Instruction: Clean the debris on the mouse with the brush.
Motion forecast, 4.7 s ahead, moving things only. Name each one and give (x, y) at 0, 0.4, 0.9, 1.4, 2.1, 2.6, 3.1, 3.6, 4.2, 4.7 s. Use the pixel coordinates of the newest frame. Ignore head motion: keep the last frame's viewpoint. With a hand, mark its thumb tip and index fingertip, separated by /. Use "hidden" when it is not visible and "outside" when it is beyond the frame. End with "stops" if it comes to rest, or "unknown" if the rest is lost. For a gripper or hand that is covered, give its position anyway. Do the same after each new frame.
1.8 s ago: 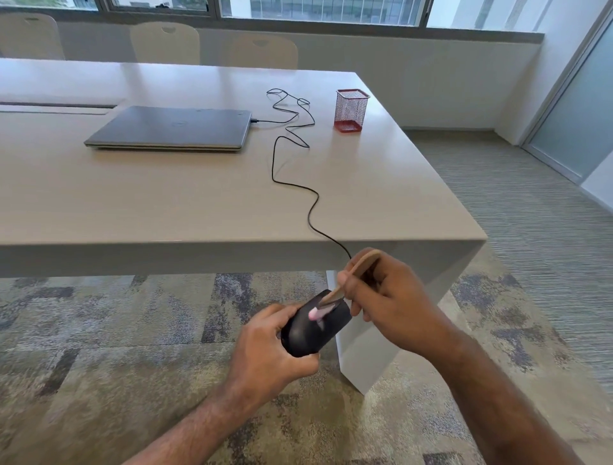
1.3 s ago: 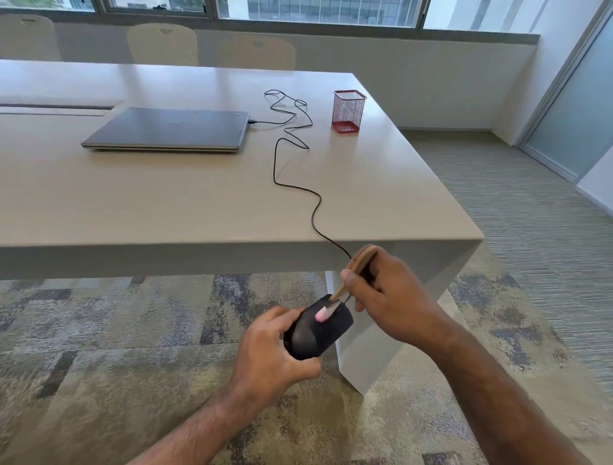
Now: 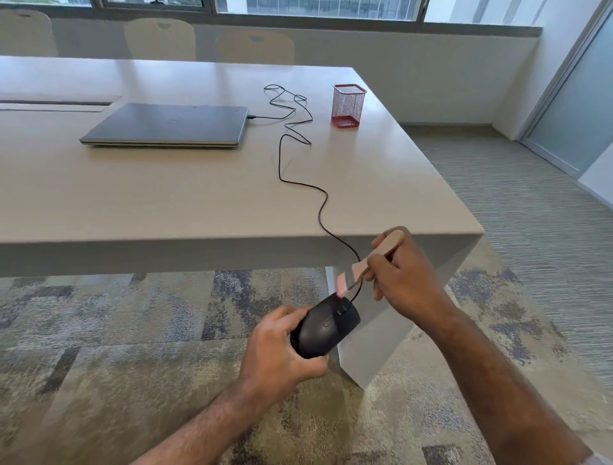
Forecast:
black wired mouse: (325, 327) (326, 331) (325, 323) (323, 318) (322, 316) (319, 312) (308, 310) (313, 309) (316, 298) (314, 299)
wooden brush with pink bristles: (366, 265) (362, 270) (373, 265) (382, 266) (374, 265) (381, 263) (328, 303) (328, 281) (349, 272) (360, 273)
left hand: (326, 361)/(321, 309) (324, 363)/(322, 309) (327, 355)/(321, 306) (327, 351)/(321, 304) (327, 349)/(318, 304) (326, 346)/(314, 300) (327, 337)/(312, 299) (328, 339)/(309, 291) (327, 330)/(306, 287) (328, 330)/(308, 288)
right hand: (371, 253)/(373, 249) (363, 248)/(366, 251) (373, 246)/(376, 247) (388, 248)/(389, 251) (365, 247)/(384, 255) (372, 245)/(395, 259) (315, 290)/(341, 308) (319, 283)/(321, 286) (346, 264)/(346, 276) (363, 263)/(356, 274)

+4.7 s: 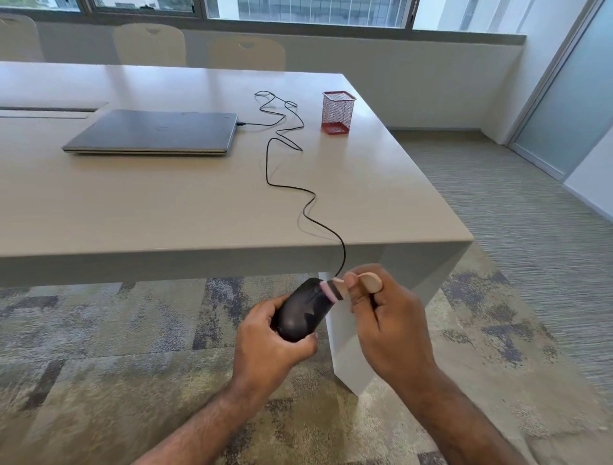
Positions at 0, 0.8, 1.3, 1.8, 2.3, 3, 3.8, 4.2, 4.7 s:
black wired mouse: (304, 311) (301, 308) (305, 309) (320, 310) (320, 302) (315, 269) (306, 272) (314, 272) (312, 266)
wooden brush with pink bristles: (349, 286) (331, 312) (338, 292) (342, 286) (351, 274) (344, 305) (339, 337) (365, 286) (361, 300)
left hand: (318, 342)/(297, 299) (313, 343)/(296, 301) (322, 342)/(300, 302) (308, 304)/(305, 306) (312, 292)/(313, 295) (310, 258)/(305, 263) (303, 260)/(296, 263) (307, 259)/(305, 263) (302, 257)/(302, 260)
right hand: (350, 276)/(344, 287) (339, 291)/(337, 316) (339, 306)/(329, 283) (345, 301)/(335, 278) (357, 284)/(348, 257) (345, 314)/(332, 293) (335, 360)/(323, 345) (364, 291)/(358, 275) (365, 304)/(354, 285)

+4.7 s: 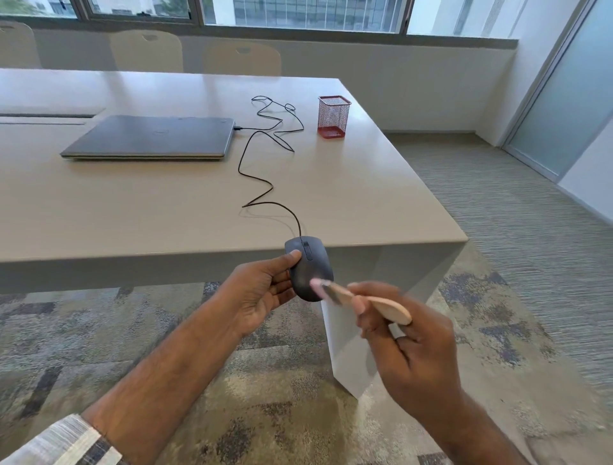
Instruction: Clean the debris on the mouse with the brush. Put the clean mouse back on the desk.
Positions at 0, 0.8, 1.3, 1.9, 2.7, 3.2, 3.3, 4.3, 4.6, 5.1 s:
black wired mouse: (309, 268) (301, 241) (286, 202) (307, 168) (308, 173) (307, 174) (308, 174) (308, 174) (307, 173) (299, 180)
wooden brush with pink bristles: (357, 300) (327, 229) (309, 194) (327, 158) (325, 160) (329, 158) (330, 158) (337, 155) (327, 157) (326, 163)
left hand: (300, 259)/(299, 263) (294, 236)/(288, 230) (295, 231)/(288, 198) (319, 184)/(309, 168) (316, 186)/(304, 181) (309, 172)/(285, 160) (301, 166)/(279, 158) (315, 193)/(290, 154) (317, 191)/(290, 154) (309, 207)/(287, 158)
right hand: (361, 304)/(350, 286) (325, 240)/(320, 219) (299, 206)/(298, 190) (319, 170)/(318, 155) (316, 172)/(318, 160) (322, 162)/(322, 155) (324, 162)/(325, 155) (332, 157)/(331, 152) (322, 159)/(321, 154) (320, 168)/(318, 159)

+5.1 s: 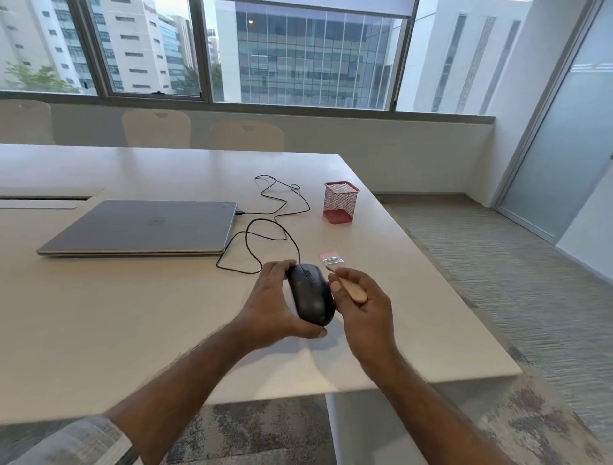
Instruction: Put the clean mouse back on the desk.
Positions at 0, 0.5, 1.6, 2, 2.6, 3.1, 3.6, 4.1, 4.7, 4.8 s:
black wired mouse: (311, 294) (296, 416) outside outside outside outside (323, 461) (329, 462) (332, 461) (334, 464)
wooden brush with pink bristles: (343, 277) (345, 403) outside outside outside outside outside outside outside outside
left hand: (325, 335)/(296, 263) outside/(286, 359) outside outside outside/(319, 434) outside/(302, 418) outside/(295, 411) outside/(303, 401) outside/(307, 405) outside/(312, 408)
right hand: (336, 283)/(334, 273) (341, 420)/(338, 392) outside outside outside outside outside outside outside outside

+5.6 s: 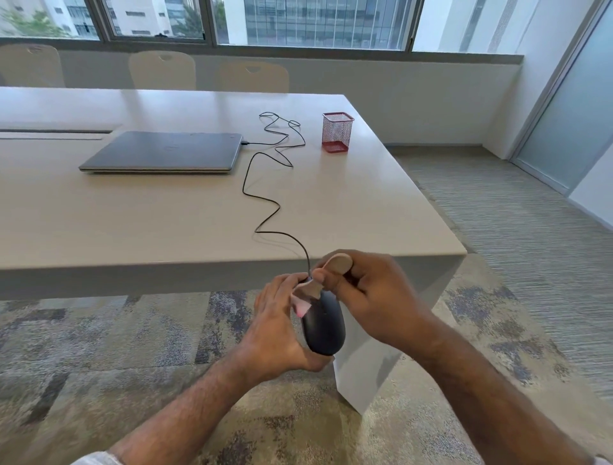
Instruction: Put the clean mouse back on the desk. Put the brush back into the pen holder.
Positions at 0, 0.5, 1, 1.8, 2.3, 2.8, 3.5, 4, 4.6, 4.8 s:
black wired mouse: (322, 319) (317, 306) (317, 287) (303, 222) (306, 187) (314, 182) stops
wooden brush with pink bristles: (319, 282) (357, 264) (349, 264) (330, 203) (324, 171) (330, 169) (334, 175) (340, 130) (344, 93) (343, 88)
left hand: (329, 359)/(318, 277) (328, 353)/(307, 269) (333, 336)/(293, 250) (306, 263)/(297, 209) (307, 209)/(298, 179) (319, 195)/(306, 182) (312, 178)/(292, 168) (290, 184)/(264, 162) (289, 187)/(266, 167) (289, 186)/(267, 166)
right hand: (317, 271)/(315, 279) (359, 268)/(352, 249) (354, 273)/(344, 253) (330, 207)/(324, 191) (323, 172)/(318, 160) (327, 168)/(320, 161) (330, 172)/(327, 166) (345, 127)/(341, 125) (349, 91)/(347, 93) (349, 85)/(346, 88)

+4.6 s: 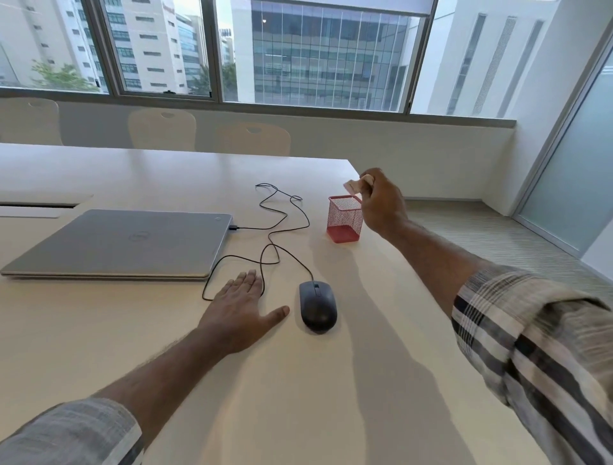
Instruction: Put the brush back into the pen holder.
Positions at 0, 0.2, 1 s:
wooden brush with pink bristles: (359, 184) (357, 177) (343, 215)
right hand: (365, 183)/(362, 184) (365, 174)/(361, 177) (349, 191)/(357, 185)

